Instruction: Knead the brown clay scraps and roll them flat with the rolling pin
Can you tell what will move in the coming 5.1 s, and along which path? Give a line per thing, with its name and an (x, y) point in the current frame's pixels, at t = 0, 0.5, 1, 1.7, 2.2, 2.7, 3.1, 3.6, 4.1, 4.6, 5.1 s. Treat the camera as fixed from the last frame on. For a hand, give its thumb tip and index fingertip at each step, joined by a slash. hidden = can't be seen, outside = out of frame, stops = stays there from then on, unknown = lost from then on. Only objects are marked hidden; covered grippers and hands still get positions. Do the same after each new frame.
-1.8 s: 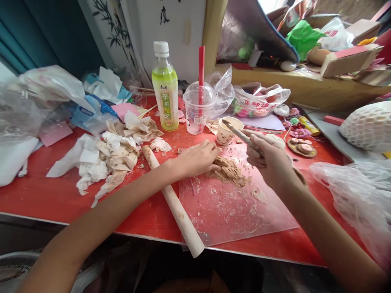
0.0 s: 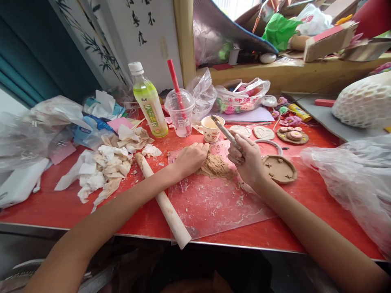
metal clay knife: (227, 133) (240, 133) (245, 147) (225, 154) (243, 157) stops
lump of brown clay: (205, 157) (184, 144) (181, 147) (176, 146) (169, 155) (166, 153) (164, 154) (180, 166) (200, 152) (199, 154) (202, 152)
left hand: (206, 154)/(205, 153) (190, 141)/(191, 134) (185, 142)/(191, 137) (180, 133)/(186, 139) (180, 137)/(169, 149) (174, 133)/(173, 140) (161, 135)/(167, 135) (171, 134)/(183, 137) (205, 161)/(213, 147) (193, 165)/(206, 158) (205, 169)/(213, 161)
right hand: (235, 138)/(229, 134) (254, 130)/(243, 131) (261, 123)/(255, 123) (226, 144)/(222, 143) (223, 145)/(218, 141) (226, 140)/(230, 147) (233, 146)/(236, 150) (186, 172)/(177, 173) (208, 153)/(200, 159) (212, 148)/(190, 161) (205, 162)/(205, 141)

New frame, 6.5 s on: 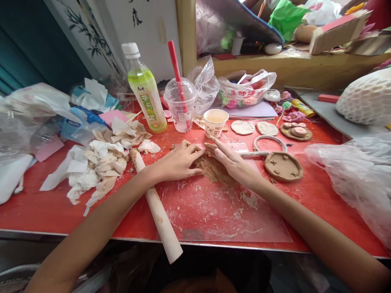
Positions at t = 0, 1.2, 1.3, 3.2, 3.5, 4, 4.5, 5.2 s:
lump of brown clay: (208, 153) (209, 154) (208, 154) (213, 155) (211, 157) (210, 156) (202, 159) (203, 159)
left hand: (204, 170)/(208, 153) (206, 171)/(200, 160) (207, 169)/(203, 159) (208, 168)/(217, 151) (208, 168)/(218, 150) (199, 168)/(214, 154) (201, 154)/(209, 149) (194, 159)/(196, 150)
right hand: (214, 149)/(208, 135) (214, 149)/(210, 134) (214, 149)/(210, 135) (219, 144)/(209, 136) (221, 143)/(210, 135) (222, 139)/(208, 138) stops

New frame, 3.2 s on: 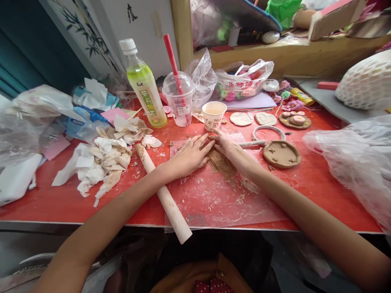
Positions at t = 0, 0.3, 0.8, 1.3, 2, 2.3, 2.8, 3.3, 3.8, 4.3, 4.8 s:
lump of brown clay: (213, 146) (210, 148) (210, 147) (201, 150) (202, 150) (200, 149) (216, 140) (224, 130) (221, 131) stops
left hand: (208, 159)/(216, 143) (208, 159)/(217, 142) (199, 159)/(213, 145) (200, 145)/(208, 140) (194, 150)/(196, 142) (194, 153)/(199, 149) (209, 153)/(197, 136) (210, 161)/(202, 147) (208, 158)/(199, 154) (203, 156)/(200, 157) (200, 142)/(196, 151)
right hand: (218, 134)/(208, 128) (219, 133)/(209, 127) (220, 129)/(207, 130) (222, 129)/(208, 130) (223, 128)/(209, 131) (224, 128)/(213, 129) (222, 132)/(213, 137) (232, 121)/(220, 128) (229, 122)/(218, 129) (229, 124)/(221, 128) (227, 127)/(218, 132)

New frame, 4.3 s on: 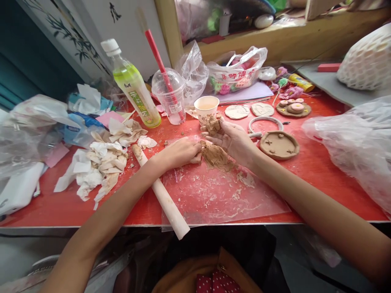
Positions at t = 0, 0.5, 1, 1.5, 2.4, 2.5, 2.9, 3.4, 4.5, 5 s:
lump of brown clay: (213, 127) (212, 130) (204, 139) (201, 143) (216, 130) (220, 126) (216, 129) (217, 129) (219, 127) (220, 126)
left hand: (198, 153)/(196, 155) (193, 140)/(190, 149) (204, 146)/(206, 131) (197, 144)/(196, 139) (203, 152)/(189, 144) (203, 157)/(187, 149) (201, 154)/(192, 152) (193, 160)/(206, 154) (203, 161)/(189, 150) (198, 150)/(188, 151)
right hand: (220, 118)/(212, 123) (218, 122)/(210, 128) (211, 128)/(198, 132) (210, 131)/(200, 126) (222, 121)/(212, 126) (227, 119)/(217, 122) (223, 121)/(215, 124) (224, 121)/(215, 124) (225, 120)/(216, 122) (228, 118)/(216, 122)

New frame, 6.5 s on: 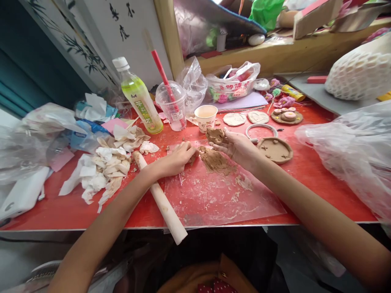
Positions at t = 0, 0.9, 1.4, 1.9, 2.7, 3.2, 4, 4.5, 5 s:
lump of brown clay: (216, 137) (214, 139) (213, 139) (213, 140) (212, 141) (213, 140) (207, 145) (216, 141) (216, 141)
left hand: (186, 159)/(196, 159) (196, 156)/(196, 152) (190, 151)/(192, 153) (190, 148)/(188, 148) (193, 152)/(188, 154) (195, 141)/(191, 151) (198, 147)/(207, 138) (187, 151)/(187, 153) (191, 159)/(183, 158)
right hand: (222, 130)/(213, 132) (219, 132)/(211, 134) (219, 132)/(211, 134) (219, 132)/(211, 136) (218, 132)/(209, 136) (218, 133)/(211, 135) (207, 140)/(204, 144) (215, 137)/(211, 138) (215, 137)/(213, 138)

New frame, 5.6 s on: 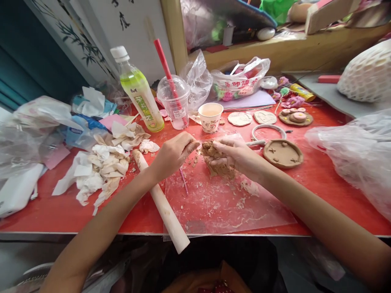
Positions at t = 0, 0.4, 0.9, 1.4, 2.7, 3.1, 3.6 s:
lump of brown clay: (211, 150) (210, 155) (213, 153) (217, 147) (223, 132) (228, 130) (229, 131)
left hand: (197, 142)/(192, 150) (201, 145)/(201, 146) (178, 138)/(179, 137) (190, 158)/(193, 148) (209, 167)/(217, 148) (214, 163)/(223, 155) (224, 160)/(228, 152)
right hand: (213, 143)/(209, 148) (211, 142)/(206, 151) (216, 137)/(207, 150) (222, 130)/(215, 140) (229, 128)/(224, 127) (236, 123)/(229, 123) (240, 123)/(233, 125)

